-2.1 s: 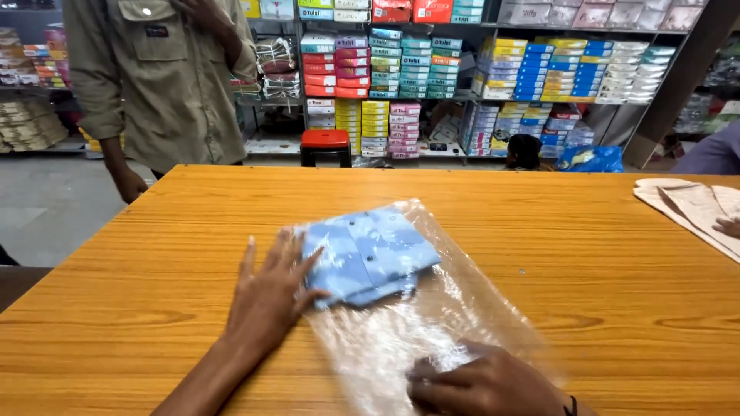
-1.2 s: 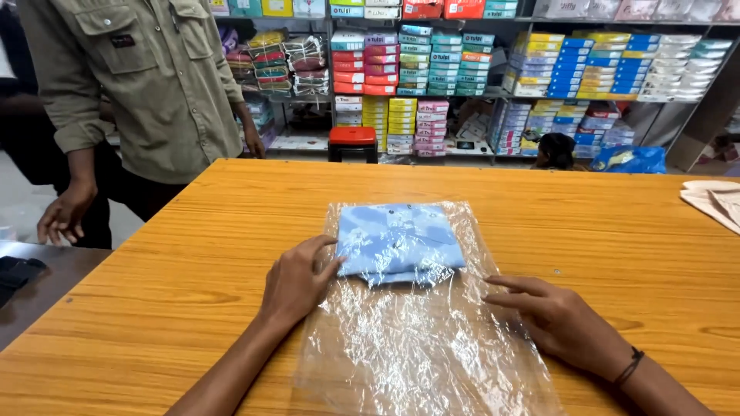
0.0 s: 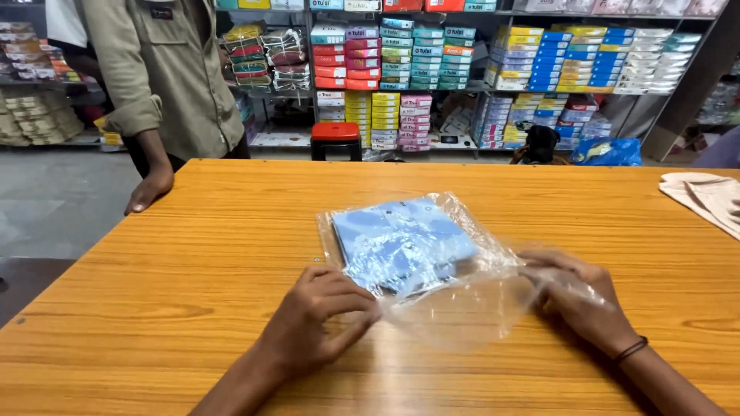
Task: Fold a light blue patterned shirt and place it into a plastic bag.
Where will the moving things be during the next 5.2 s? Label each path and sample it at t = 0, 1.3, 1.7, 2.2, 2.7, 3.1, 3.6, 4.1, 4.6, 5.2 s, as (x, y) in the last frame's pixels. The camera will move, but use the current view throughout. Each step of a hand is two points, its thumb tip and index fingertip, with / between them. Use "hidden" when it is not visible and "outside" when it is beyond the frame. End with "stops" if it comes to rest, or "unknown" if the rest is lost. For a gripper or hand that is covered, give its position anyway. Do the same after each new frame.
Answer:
light blue patterned shirt: (402, 245) (403, 247) (399, 248) (405, 254) (419, 277) (436, 330) (439, 333) (437, 336) (445, 347) (455, 349)
clear plastic bag: (422, 266) (411, 258) (413, 257) (414, 265) (435, 291) (444, 322) (443, 321) (438, 323) (427, 330) (441, 336)
left hand: (372, 319)/(372, 315) (339, 286)/(319, 259) (355, 294)/(338, 279) (371, 309)/(362, 280) (383, 310)/(372, 261) (391, 352)/(384, 345) (421, 369)/(421, 302) (424, 375)/(424, 306) (402, 335)/(386, 347) (420, 415)/(451, 357)
right hand: (525, 288)/(520, 256) (506, 288)/(517, 272) (524, 277)/(516, 254) (494, 302)/(469, 272) (489, 305)/(482, 257) (493, 304)/(480, 277) (460, 342)/(444, 279) (463, 349)/(447, 286) (496, 315)/(479, 306) (477, 330)/(458, 280)

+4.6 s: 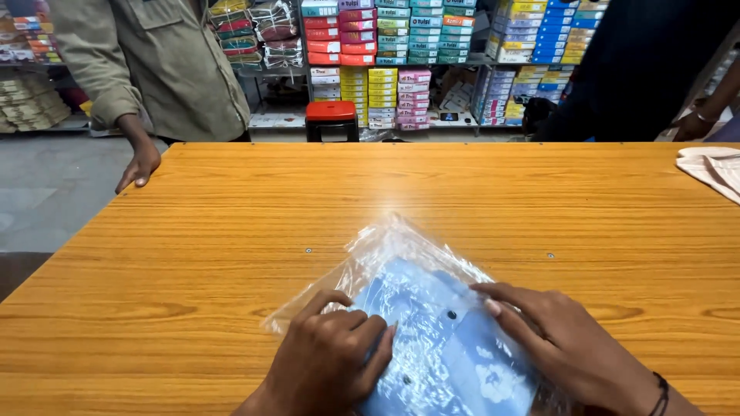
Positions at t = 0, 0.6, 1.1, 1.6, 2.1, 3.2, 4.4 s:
light blue patterned shirt: (437, 344) (447, 347) (428, 304) (424, 303) (422, 303) (413, 311) (415, 312)
clear plastic bag: (419, 326) (433, 332) (425, 297) (422, 297) (422, 296) (420, 304) (420, 305)
left hand: (390, 334)/(374, 347) outside/(444, 354) (401, 335)/(399, 272) (394, 328)/(390, 273) (406, 347)/(396, 279) (406, 353)/(394, 277) (416, 291)/(398, 238)
right hand: (492, 307)/(474, 296) (471, 324)/(451, 271) (462, 326)/(452, 272) (462, 320)/(456, 275) (453, 328)/(443, 272) (418, 308)/(418, 253) (421, 310)/(415, 253)

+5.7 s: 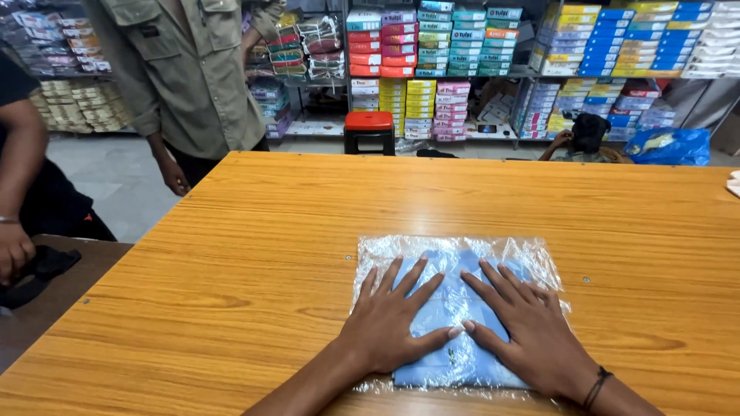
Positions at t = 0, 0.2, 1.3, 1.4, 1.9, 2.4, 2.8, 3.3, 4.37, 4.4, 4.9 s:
light blue patterned shirt: (457, 315) (452, 315) (470, 307) (469, 308) (482, 313) (475, 307) (473, 307) (466, 304) (455, 315) stops
clear plastic bag: (458, 312) (457, 313) (469, 326) (468, 326) (472, 328) (475, 328) (474, 327) (477, 316) (462, 327) stops
left hand: (455, 338)/(440, 275) (441, 312)/(428, 258) (442, 345)/(449, 292) (442, 346)/(449, 293) (450, 360)/(451, 317) (435, 330)/(432, 283) (454, 347)/(431, 290) (440, 333)/(442, 282) (453, 356)/(446, 290) stops
right hand: (469, 328)/(464, 271) (471, 327)/(463, 267) (491, 334)/(482, 273) (490, 336)/(482, 274) (538, 278)/(522, 255) (513, 337)/(502, 277) (507, 330)/(501, 306) (488, 341)/(486, 279) (488, 352)/(471, 285) stops

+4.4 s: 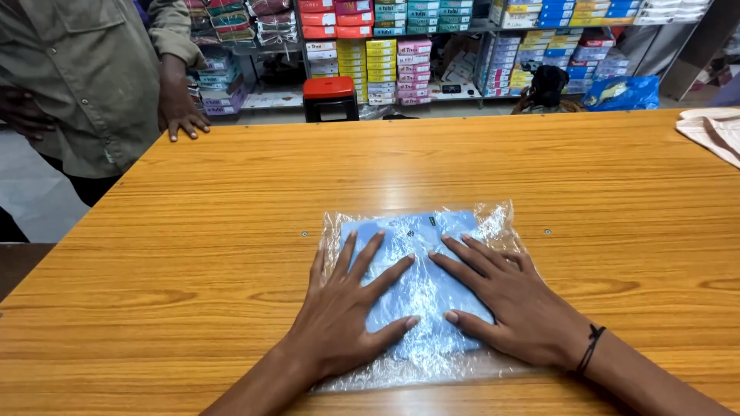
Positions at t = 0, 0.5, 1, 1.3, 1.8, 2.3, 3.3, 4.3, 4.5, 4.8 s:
light blue patterned shirt: (414, 283) (416, 284) (415, 281) (414, 283) (423, 300) (425, 323) (434, 315) (425, 299) stops
clear plastic bag: (422, 295) (421, 296) (422, 295) (420, 298) (430, 307) (427, 316) (426, 310) (421, 299) stops
left hand: (413, 326)/(408, 259) (415, 328)/(408, 262) (416, 326)/(410, 260) (417, 326)/(409, 260) (396, 287)/(392, 250) (423, 333)/(427, 264) (411, 328)/(406, 279) (404, 300)/(397, 283) (406, 304)/(415, 259) (413, 357)/(421, 265)
right hand: (448, 318)/(430, 250) (447, 321)/(433, 249) (446, 318)/(432, 247) (449, 316)/(432, 246) (460, 293)/(453, 269) (439, 328)/(428, 258) (458, 304)/(457, 224) (466, 287)/(450, 263) (456, 289)/(453, 253) (448, 312)/(440, 247)

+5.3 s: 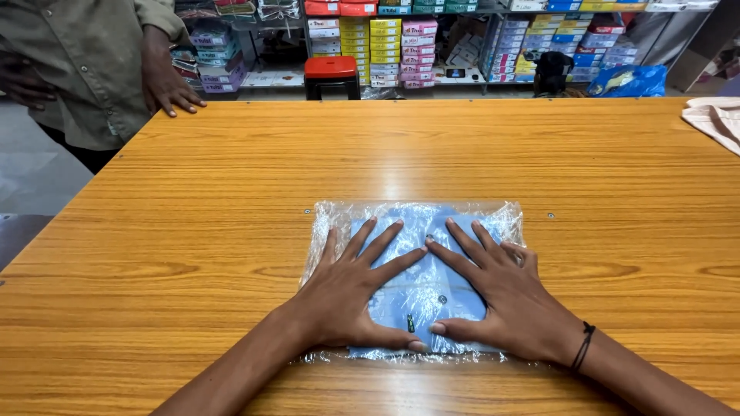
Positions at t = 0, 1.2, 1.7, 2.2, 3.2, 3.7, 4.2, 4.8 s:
light blue patterned shirt: (419, 283) (442, 289) (436, 306) (436, 309) (441, 293) (447, 296) (440, 286) (430, 304)
clear plastic bag: (416, 280) (430, 301) (429, 305) (430, 308) (443, 301) (443, 290) (445, 283) (445, 298)
left hand: (409, 355)/(420, 253) (408, 308)/(409, 260) (404, 316)/(418, 258) (407, 317)/(414, 263) (404, 325)/(427, 270) (393, 296)/(411, 253) (393, 309)/(394, 286) (408, 336)/(423, 271)
right hand: (436, 334)/(429, 240) (462, 292)/(463, 242) (457, 322)/(429, 263) (455, 321)/(425, 263) (462, 314)/(438, 253) (474, 293)/(480, 258) (474, 276)/(467, 218) (450, 346)/(436, 265)

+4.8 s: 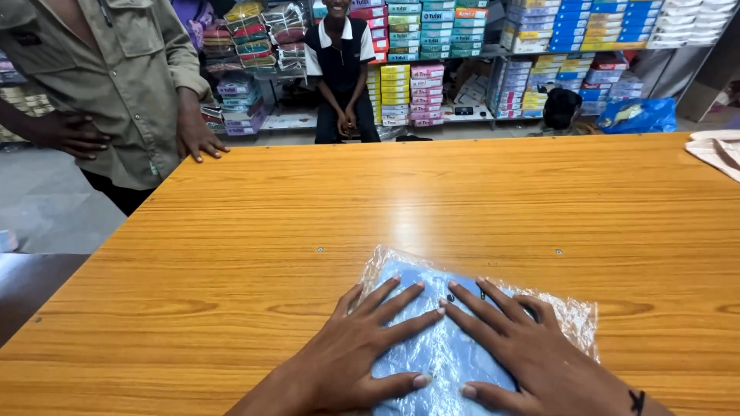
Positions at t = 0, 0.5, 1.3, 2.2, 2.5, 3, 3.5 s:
light blue patterned shirt: (445, 347) (459, 356) (440, 346) (439, 330) (436, 331) (439, 334) (450, 336)
clear plastic bag: (460, 340) (471, 353) (459, 345) (439, 319) (432, 317) (432, 323) (441, 326)
left hand: (423, 381)/(437, 312) (437, 389)/(437, 311) (430, 369)/(432, 298) (430, 363)/(440, 302) (432, 365)/(436, 301) outside/(416, 293) outside/(424, 313)
right hand: (468, 391)/(450, 305) (473, 381)/(447, 295) (463, 380)/(443, 299) (466, 359)/(445, 293) (464, 358)/(447, 292) (484, 361)/(454, 301) (511, 291)/(494, 259)

